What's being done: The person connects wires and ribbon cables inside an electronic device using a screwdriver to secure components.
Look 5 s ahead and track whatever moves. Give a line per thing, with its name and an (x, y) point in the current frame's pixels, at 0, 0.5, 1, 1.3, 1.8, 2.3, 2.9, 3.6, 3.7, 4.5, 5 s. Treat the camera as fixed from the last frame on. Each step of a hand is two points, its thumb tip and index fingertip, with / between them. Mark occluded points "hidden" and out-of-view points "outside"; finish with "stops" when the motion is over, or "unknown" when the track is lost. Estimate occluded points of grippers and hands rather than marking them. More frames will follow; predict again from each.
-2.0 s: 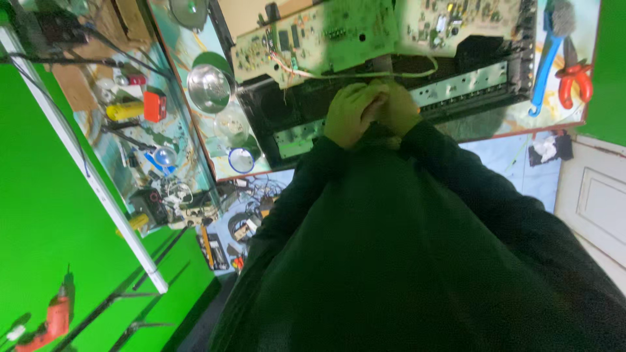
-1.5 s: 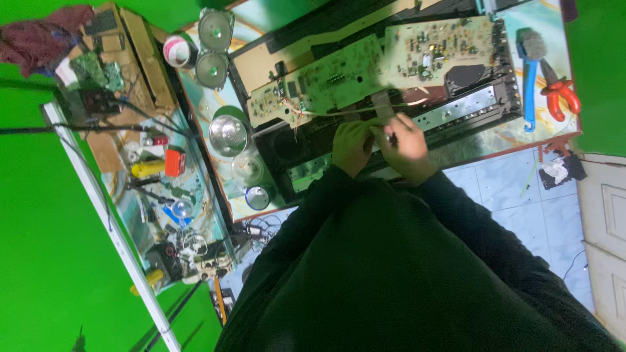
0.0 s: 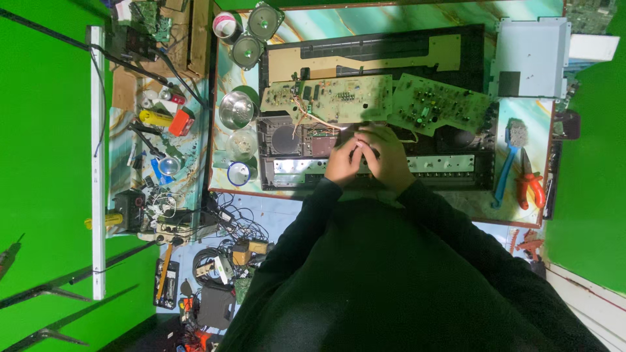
left hand: (362, 147)/(362, 138) (358, 146)/(356, 138) (361, 148)/(358, 137) (359, 151)/(359, 144) (357, 144)/(358, 138) (355, 145)/(353, 139) (354, 145)/(354, 138) (356, 146)/(354, 139) (355, 145)/(355, 142) (356, 143)/(353, 131) (349, 150)/(349, 141)
right hand: (362, 144)/(358, 133) (358, 145)/(355, 134) (359, 141)/(359, 123) (358, 142)/(359, 131) (360, 142)/(359, 130) (357, 144)/(356, 133) (355, 142)/(352, 129) (352, 142)/(348, 127) (353, 142)/(350, 128) (351, 136)/(350, 122) (351, 149)/(352, 141)

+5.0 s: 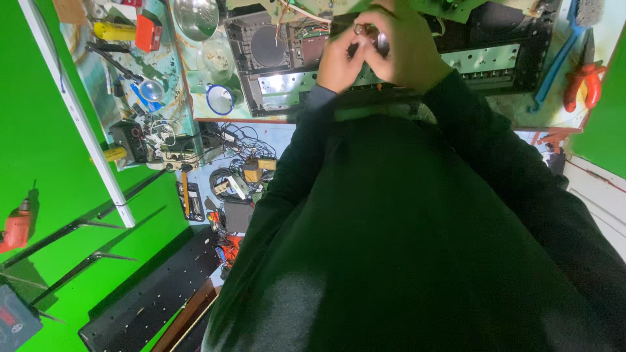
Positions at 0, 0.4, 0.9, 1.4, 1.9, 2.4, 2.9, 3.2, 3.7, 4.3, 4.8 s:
amber-handled screwdriver: (368, 31) (367, 23) (369, 23) (375, 22) (387, 27) (393, 26) (356, 64) (346, 105) (371, 161) (518, 263) outside
left hand: (365, 44)/(365, 30) (363, 41)/(364, 21) (370, 42)/(367, 27) (366, 34)/(369, 21) (374, 45)/(377, 34) (308, 38)/(354, 35) (299, 60)/(349, 64) (300, 84)/(338, 94) (322, 102)/(364, 131) (473, 135)/(502, 171) (624, 198)/outside
right hand: (371, 43)/(371, 31) (356, 43)/(372, 25) (370, 37)/(377, 18) (397, 34)/(400, 25) (375, 48)/(379, 46) (358, 66)/(356, 63) (326, 91)/(329, 87) (315, 125)/(316, 118) (330, 160)/(337, 157) (474, 221)/(478, 216) (612, 265)/(620, 266)

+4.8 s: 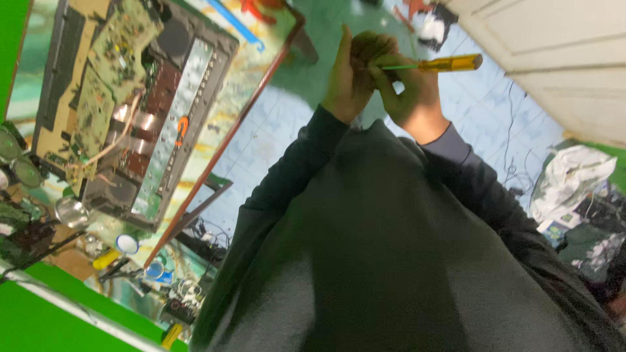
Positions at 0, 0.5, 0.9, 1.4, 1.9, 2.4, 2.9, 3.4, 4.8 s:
amber-handled screwdriver: (438, 65) outside outside outside outside (205, 19) (177, 49) (186, 122) (194, 114)
left hand: (340, 28)/(377, 34) outside outside outside outside (201, 28)/(188, 3) (177, 54)/(163, 34) (183, 103)/(172, 93) (196, 107)/(196, 93)
right hand: (373, 70)/(377, 65) outside outside outside outside outside (161, 13)/(157, 23) (174, 92)/(173, 100) (176, 93)/(174, 95)

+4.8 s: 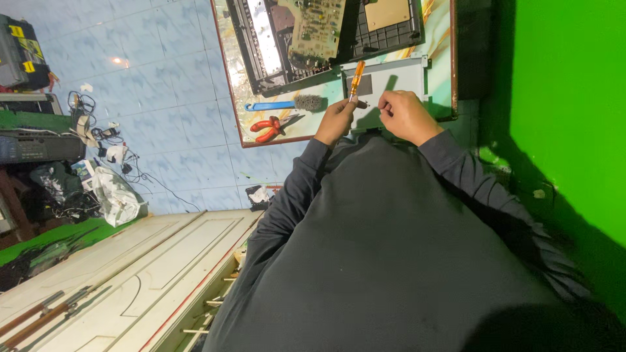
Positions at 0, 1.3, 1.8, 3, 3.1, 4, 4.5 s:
amber-handled screwdriver: (356, 80) (357, 91) (357, 80) (362, 82) (364, 65) outside outside
small screw: hidden (318, 102) (306, 86) (289, 61) (293, 46) outside outside
left hand: (356, 97)/(365, 107) (308, 92)/(320, 106) (296, 80)/(303, 82) (284, 54)/(285, 68) (284, 44)/(286, 50) outside outside
right hand: (382, 111)/(383, 107) (326, 106)/(326, 105) (322, 85)/(324, 80) (301, 71)/(301, 67) (305, 54)/(306, 50) outside outside

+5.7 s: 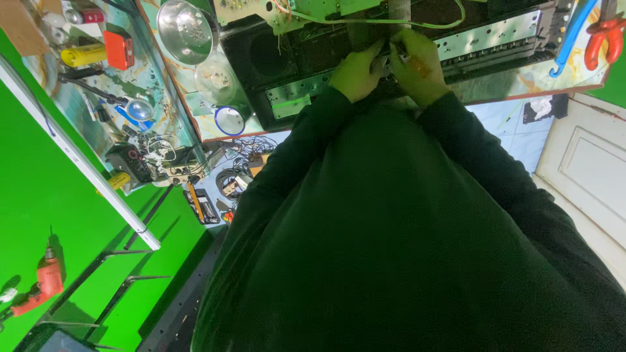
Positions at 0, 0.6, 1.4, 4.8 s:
amber-handled screwdriver: (415, 65) (403, 61) (406, 53) hidden
left hand: (382, 62)/(382, 38) (377, 60)/(382, 40) (410, 58)/(414, 35) (389, 47)/(389, 47)
right hand: (390, 49)/(394, 45) (386, 48)/(389, 39) (393, 62)/(397, 62) unknown

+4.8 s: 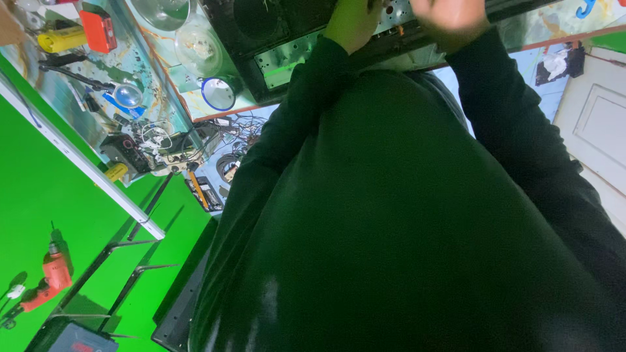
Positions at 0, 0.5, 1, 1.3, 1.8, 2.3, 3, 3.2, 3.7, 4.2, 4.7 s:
left hand: (380, 0)/(380, 2) outside outside outside (387, 1)/outside outside outside outside outside outside outside

